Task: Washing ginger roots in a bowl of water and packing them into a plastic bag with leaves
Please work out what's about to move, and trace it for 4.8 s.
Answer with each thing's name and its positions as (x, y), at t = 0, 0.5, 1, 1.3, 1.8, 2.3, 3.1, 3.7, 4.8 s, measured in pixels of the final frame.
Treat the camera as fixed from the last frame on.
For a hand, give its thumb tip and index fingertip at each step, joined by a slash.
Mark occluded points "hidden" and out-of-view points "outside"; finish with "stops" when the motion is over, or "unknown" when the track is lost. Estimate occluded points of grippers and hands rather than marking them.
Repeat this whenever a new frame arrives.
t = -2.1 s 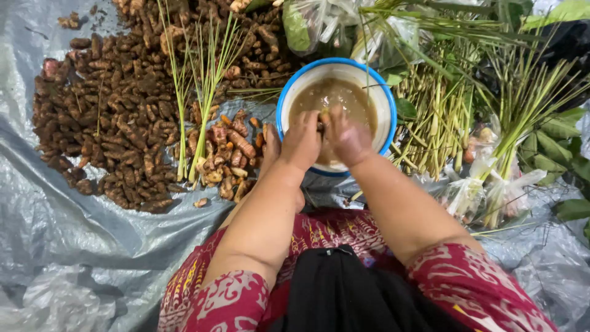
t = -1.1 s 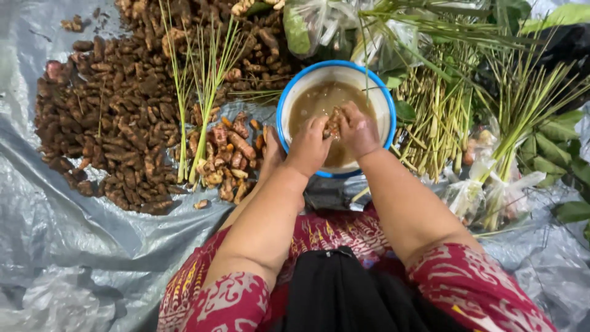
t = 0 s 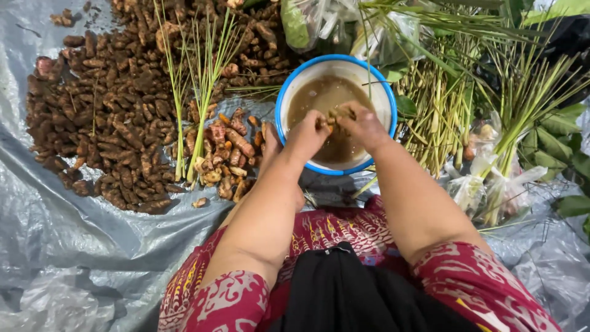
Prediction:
tan scrubbing rag: (341, 115) (332, 119) (319, 129) (334, 118) (340, 120) (336, 120) (335, 125) (335, 123) (339, 133)
handful of ginger roots: (326, 122) (321, 132) (313, 138) (324, 132) (326, 136) (323, 130) (325, 130) (319, 132) (328, 129)
left hand: (330, 128)/(326, 120) (313, 112)/(315, 113) (308, 116)/(310, 113) (321, 114)/(322, 114) (328, 116)/(328, 118) (321, 116)/(322, 112) (322, 120)/(320, 118) (318, 115)/(318, 113) (329, 122)/(332, 114)
right hand: (333, 121)/(337, 111) (326, 120)/(328, 107) (310, 129)/(315, 125) (333, 114)/(331, 113) (339, 111)/(337, 105) (329, 120)/(330, 109) (326, 119)/(325, 116) (324, 122)/(322, 110) (331, 117)/(330, 119)

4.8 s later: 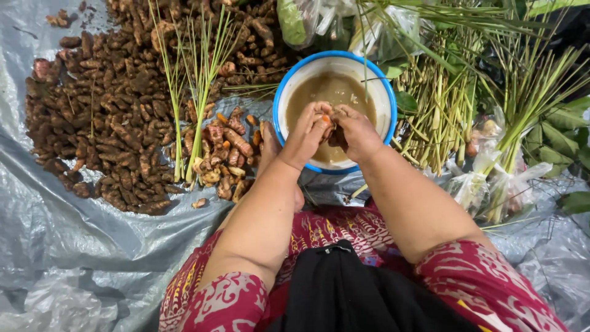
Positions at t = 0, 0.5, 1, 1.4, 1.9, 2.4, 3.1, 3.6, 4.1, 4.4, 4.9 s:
tan scrubbing rag: (337, 128) (333, 113) (325, 122) (329, 122) (332, 122) (339, 119) (337, 116) (317, 127) (312, 128) (323, 122) (330, 112)
handful of ginger roots: (326, 124) (310, 120) (309, 120) (313, 121) (319, 119) (313, 123) (307, 122) (303, 114) (301, 117) (304, 117) (312, 125)
left hand: (327, 117)/(330, 109) (308, 107)/(305, 102) (311, 107)/(311, 97) (311, 109)/(314, 101) (316, 112)/(321, 116) (307, 107)/(308, 106) (290, 104)/(302, 112) (305, 105)/(313, 119) (300, 104)/(308, 109) (303, 109)/(311, 115) (302, 114)/(311, 123)
right hand: (330, 112)/(328, 114) (330, 111)/(332, 105) (318, 123)/(318, 115) (320, 123)/(318, 117) (329, 117)/(327, 118) (343, 103)/(341, 102) (334, 121)/(331, 107) (313, 133)/(312, 122) (310, 135)/(313, 122) (319, 121)/(322, 116) (323, 113)/(326, 104)

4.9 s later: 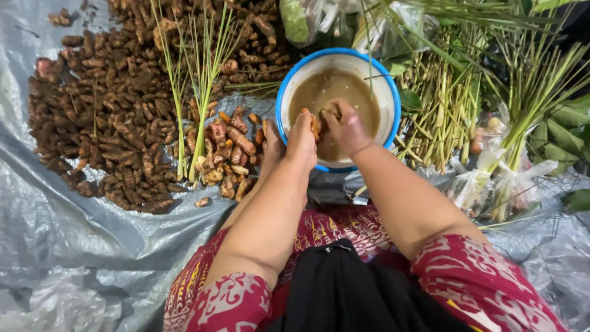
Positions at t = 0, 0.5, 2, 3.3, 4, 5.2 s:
tan scrubbing rag: (332, 112) hidden (348, 120) (357, 111) (337, 110) (342, 111)
handful of ginger roots: (314, 124) hidden (338, 118) (328, 121) (325, 124) (331, 121)
left hand: (304, 113)/(314, 122) (333, 144)/(329, 140) (336, 114)/(336, 107) (323, 116)/(319, 101) (319, 113)/(321, 105) (333, 106)/(326, 105)
right hand: (326, 112)/(328, 103) (341, 134)/(338, 132) (347, 98)/(339, 109) (368, 86)/(358, 83) (336, 117)/(337, 89) (342, 107)/(336, 90)

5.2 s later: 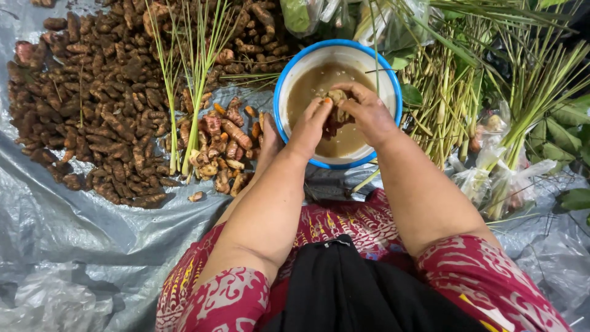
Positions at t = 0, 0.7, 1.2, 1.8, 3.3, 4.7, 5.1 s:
tan scrubbing rag: (339, 104) (346, 118) (357, 115) (353, 110) stops
handful of ginger roots: (328, 114) (323, 103) (347, 121) (317, 118) hidden hidden hidden
small bunch of lemongrass stalks: (187, 96) (187, 96) (187, 96) (187, 96) (185, 84) (145, 73) (118, 84)
left hand: (331, 99)/(323, 98) (328, 106)/(328, 116) (352, 123)/(347, 130) (318, 105)/(329, 116) (197, 113)/(163, 102) (168, 116)/(164, 113) (145, 130)/(133, 122)
right hand: (340, 100)/(334, 82) (344, 92)/(343, 100) (355, 81)/(354, 93) (348, 86)/(350, 101) (352, 92)/(352, 99) stops

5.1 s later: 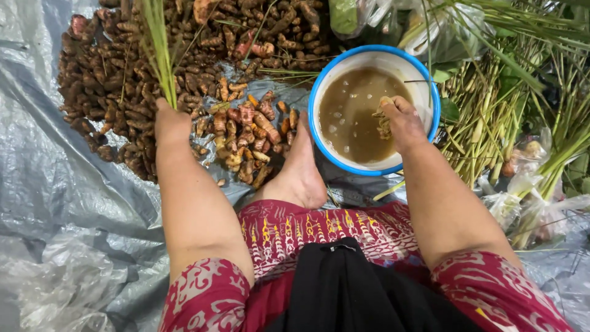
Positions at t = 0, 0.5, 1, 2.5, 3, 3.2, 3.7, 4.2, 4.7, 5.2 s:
tan scrubbing rag: (383, 119) (384, 119) (383, 119) (377, 109) (365, 115) (377, 116) (371, 115) (375, 126) stops
small bunch of lemongrass stalks: (164, 68) (183, 77) (188, 92) stops
orange root piece: hidden hidden hidden (368, 126) (357, 122) (366, 132) (357, 125) (365, 122) (380, 129) (371, 126)
left hand: (181, 115)/(171, 106) (200, 102)/(198, 89) (225, 86)/(218, 83) (372, 130)/(371, 136) (360, 137)/(360, 138) (374, 140)/(366, 141) (360, 123)/(368, 130) (370, 124)/(369, 120) (382, 129)/(385, 117) (374, 125)/(373, 125)
right hand: (388, 103)/(386, 109) (387, 103)/(384, 109) (385, 104)/(383, 110) (380, 109)/(383, 107) (353, 115)/(364, 92) (371, 108)/(371, 102) (366, 113)/(365, 98) (375, 103)/(367, 106) (381, 103)/(373, 113) (374, 103)/(370, 113)

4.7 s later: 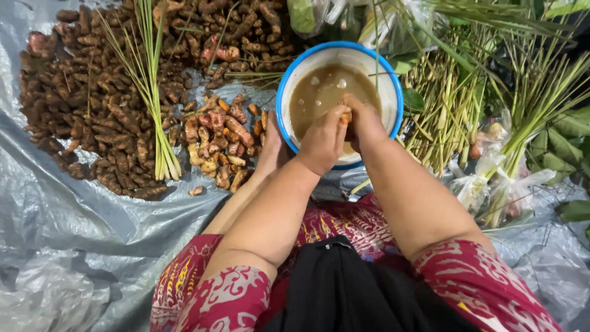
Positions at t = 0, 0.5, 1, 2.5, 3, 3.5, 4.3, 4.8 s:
tan scrubbing rag: (341, 115) (341, 114) (347, 101) (355, 106) (336, 102) (339, 103) (342, 105) (354, 102)
orange root piece: (345, 118) (336, 116) (333, 109) (336, 112) (335, 107) (331, 111) (334, 111) (339, 113)
left hand: (346, 118)/(348, 106) (338, 115)/(338, 114) (332, 109)/(333, 103) (341, 119)/(337, 105) (345, 129)/(343, 128) (338, 129)/(339, 131) (333, 133)/(328, 117) (340, 116)/(342, 119)
right hand: (344, 93)/(338, 103) (337, 93)/(335, 104) (352, 88)/(351, 75) (350, 92)/(354, 95) (336, 97)/(332, 94) (334, 105)/(331, 95) (333, 106)/(336, 99) (346, 94)/(346, 93)

